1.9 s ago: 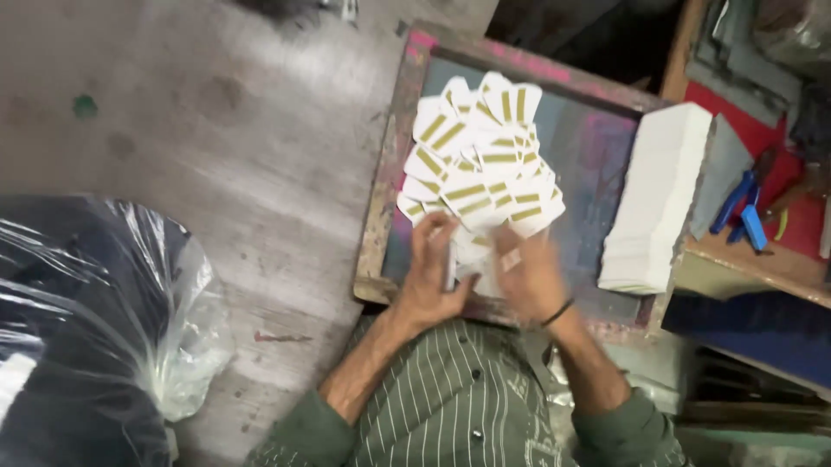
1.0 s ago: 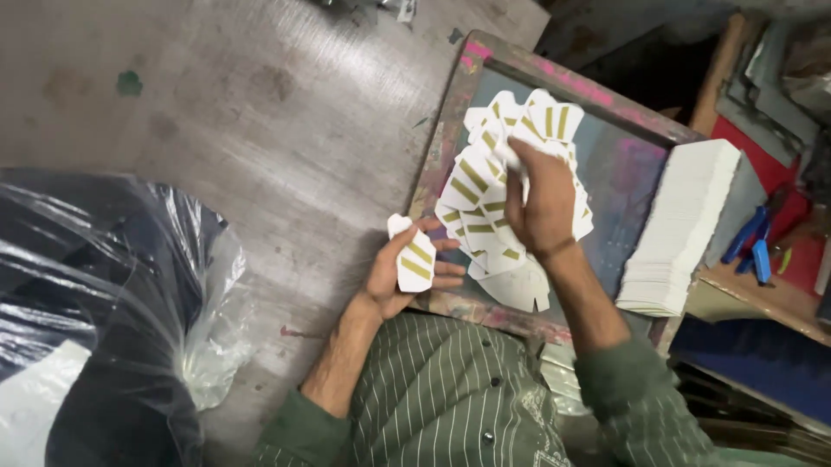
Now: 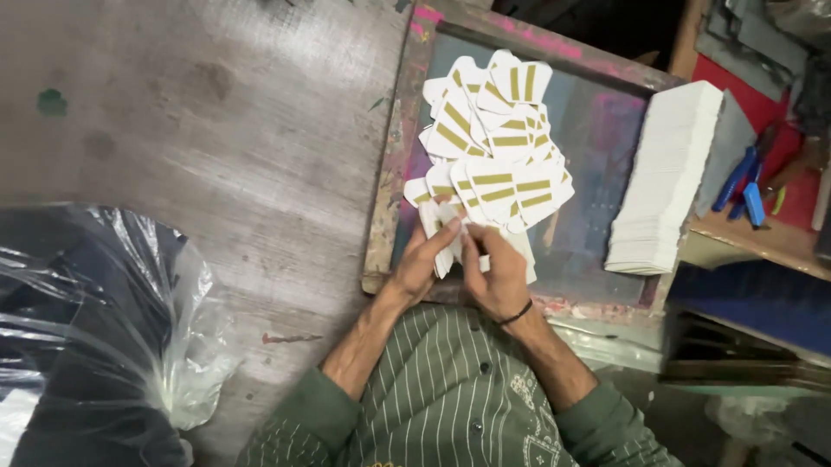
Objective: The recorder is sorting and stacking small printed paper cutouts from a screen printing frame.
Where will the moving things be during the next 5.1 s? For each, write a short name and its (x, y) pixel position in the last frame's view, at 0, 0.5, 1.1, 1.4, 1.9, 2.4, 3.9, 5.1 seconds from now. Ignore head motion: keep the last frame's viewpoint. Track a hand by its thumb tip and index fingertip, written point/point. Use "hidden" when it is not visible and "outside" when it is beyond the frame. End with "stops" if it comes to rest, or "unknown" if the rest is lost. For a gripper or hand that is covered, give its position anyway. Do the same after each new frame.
first bunch of white gold-striped cutouts: (443, 239) (429, 233) (432, 232) (433, 230) (402, 252) (411, 247) (405, 263) (394, 272)
left hand: (453, 228)/(452, 200) (440, 206)/(448, 191) (418, 197)/(443, 189) (431, 201)/(454, 190) (405, 229)/(417, 214) (428, 239)/(417, 208) (421, 258)/(410, 224) (408, 261)/(404, 232)
right hand: (470, 243)/(470, 226) (496, 194)/(507, 174) (482, 204)/(480, 185) (503, 200)/(507, 194) (455, 240)/(452, 210) (472, 215)/(475, 185) (474, 248)/(474, 230) (469, 241)/(470, 230)

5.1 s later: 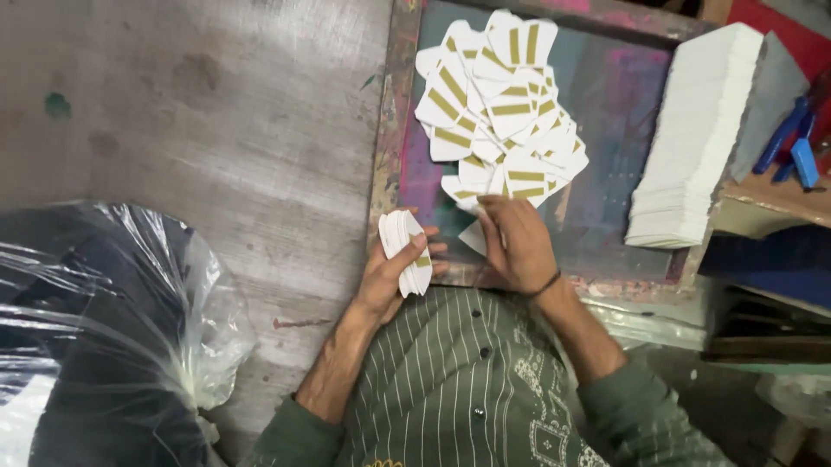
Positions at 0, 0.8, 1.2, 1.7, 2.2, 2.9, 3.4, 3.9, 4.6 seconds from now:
first bunch of white gold-striped cutouts: (406, 252) (399, 259) (393, 262) (427, 241) (393, 259) (350, 249) (410, 208) (400, 218) (417, 223)
loose pile of white gold-striped cutouts: (499, 110) (499, 110) (499, 110) (499, 110) (499, 110) (494, 193) (512, 139) (502, 123) (489, 123)
left hand: (419, 240)/(417, 212) (430, 278)/(407, 223) (396, 257)/(401, 215) (440, 240)/(434, 210) (403, 245)/(393, 211) (352, 235)/(344, 203) (433, 197)/(424, 171) (417, 207)/(415, 186) (437, 216)/(424, 179)
right hand: (483, 219)/(483, 207) (482, 228)/(485, 194) (473, 220)/(474, 209) (506, 229)/(507, 204) (419, 260)/(425, 254) (492, 226)/(467, 203) (485, 154)/(530, 106) (485, 136)/(449, 82) (495, 161)/(488, 139)

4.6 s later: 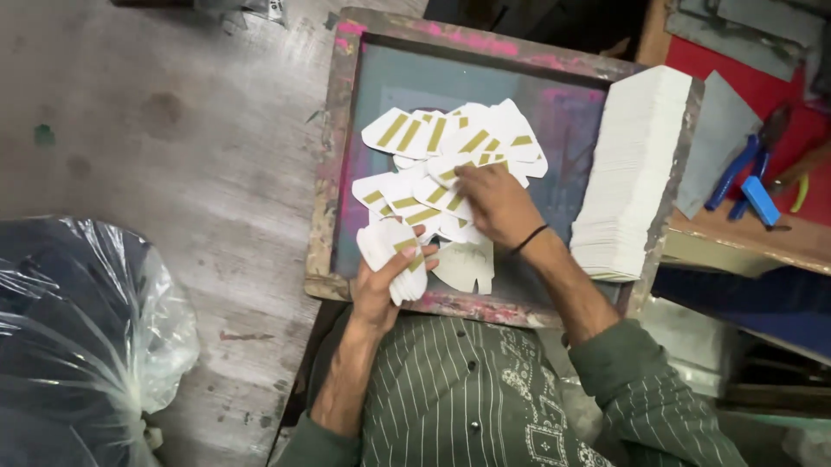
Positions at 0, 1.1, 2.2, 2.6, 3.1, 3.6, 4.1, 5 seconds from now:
first bunch of white gold-striped cutouts: (393, 258) (393, 251) (403, 258) (403, 258) (404, 250) (400, 257) (389, 265) (351, 253)
left hand: (409, 251)/(402, 220) (408, 246)/(400, 215) (418, 249)/(402, 215) (421, 254)/(404, 219) (416, 244)/(412, 215) (408, 246)/(408, 215) (393, 251)/(399, 223) (352, 238)/(367, 219)
right hand: (464, 202)/(456, 184) (486, 216)/(462, 186) (504, 201)/(481, 185) (459, 258)/(440, 232) (437, 270)/(425, 251) (467, 268)/(441, 250) (446, 229)/(438, 222) (427, 233)/(409, 201)

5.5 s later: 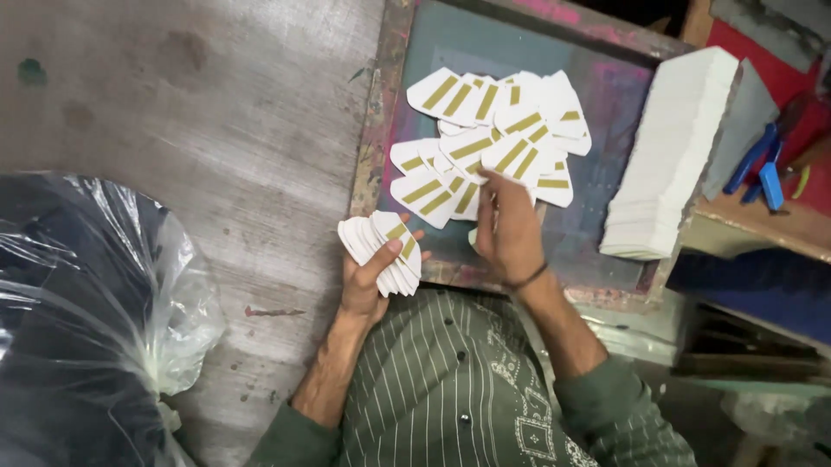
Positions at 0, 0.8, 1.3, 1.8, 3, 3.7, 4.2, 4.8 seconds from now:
first bunch of white gold-striped cutouts: (382, 253) (384, 281) (392, 277) (398, 274) (418, 276) (389, 278) (419, 255) (409, 270)
loose pile of white gold-striped cutouts: (493, 143) (493, 143) (493, 143) (493, 143) (476, 194) (486, 203) stops
cream fan-shaped template with handwriting: (529, 254) (529, 254) (529, 254) (658, 151) (631, 137) stops
left hand: (398, 243)/(392, 209) (393, 276)/(400, 244) (400, 272)/(404, 234) (405, 264)/(411, 233) (433, 271)/(435, 236) (388, 275)/(394, 233) (424, 252)/(434, 212) (424, 263)/(426, 227)
right hand: (479, 202)/(478, 179) (461, 272)/(462, 245) (486, 294)/(473, 264) (647, 163)/(689, 131) (525, 208)/(529, 188) (468, 226)/(471, 220) (489, 243)/(476, 224) (471, 260)/(466, 241)

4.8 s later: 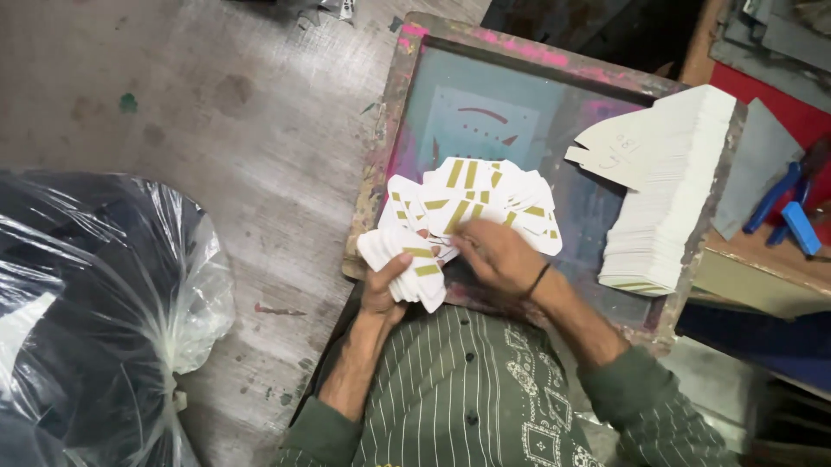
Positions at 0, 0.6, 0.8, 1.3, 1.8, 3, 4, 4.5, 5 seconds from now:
first bunch of white gold-striped cutouts: (403, 267) (398, 267) (400, 265) (401, 264) (400, 261) (403, 269) (528, 246) (566, 252) (552, 255)
left hand: (413, 259)/(422, 231) (412, 262)/(417, 227) (416, 261)/(416, 226) (401, 255)/(417, 227) (410, 262)/(411, 228) (409, 267)/(424, 231) (501, 292)/(467, 182) (526, 280)/(527, 203) (505, 279)/(514, 209)
right hand: (456, 256)/(451, 238) (469, 242)/(467, 224) (462, 248)/(453, 230) (481, 216)/(473, 202) (446, 255)/(433, 230) (479, 216)/(475, 203) (539, 291)/(543, 228) (537, 279)/(563, 216) (537, 275)/(567, 215)

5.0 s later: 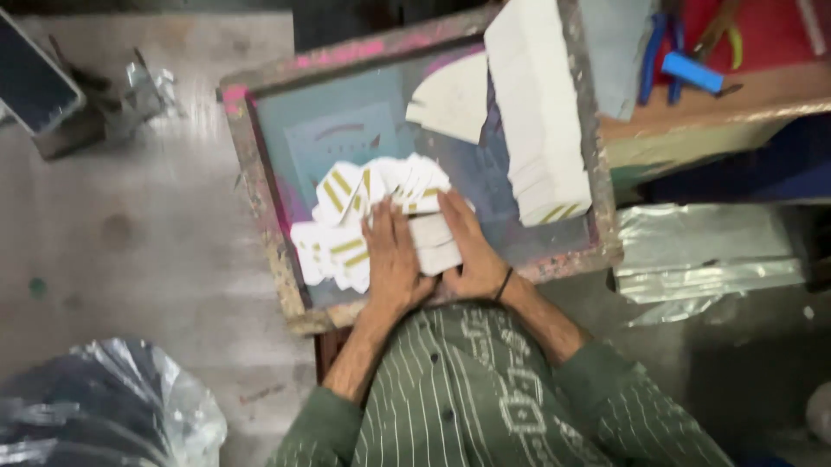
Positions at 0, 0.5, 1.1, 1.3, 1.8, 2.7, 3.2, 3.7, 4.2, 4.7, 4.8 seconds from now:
first bunch of white gold-striped cutouts: (432, 243) (515, 247) (528, 240) (525, 230) (513, 256) stops
second bunch of white gold-striped cutouts: hidden hidden hidden hidden hidden (354, 230) (332, 315) (334, 307) stops
left hand: (428, 271)/(393, 209) (507, 280)/(493, 223) (506, 295)/(506, 244) (500, 299)/(502, 252) (437, 285)/(422, 254) (325, 281)/(347, 260) (314, 292)/(340, 268) (357, 298)/(314, 272) (315, 293)/(324, 270) (323, 287)/(347, 261) (324, 288)/(341, 262)
right hand: (447, 257)/(440, 191) (538, 265)/(526, 218) (549, 253)/(544, 188) (542, 254)/(539, 188) (527, 252)/(536, 167) (372, 270)/(360, 257) (347, 309)/(325, 301) (335, 293)/(328, 284) (374, 280)/(351, 271) (361, 283)/(338, 271) (362, 309)/(337, 296)

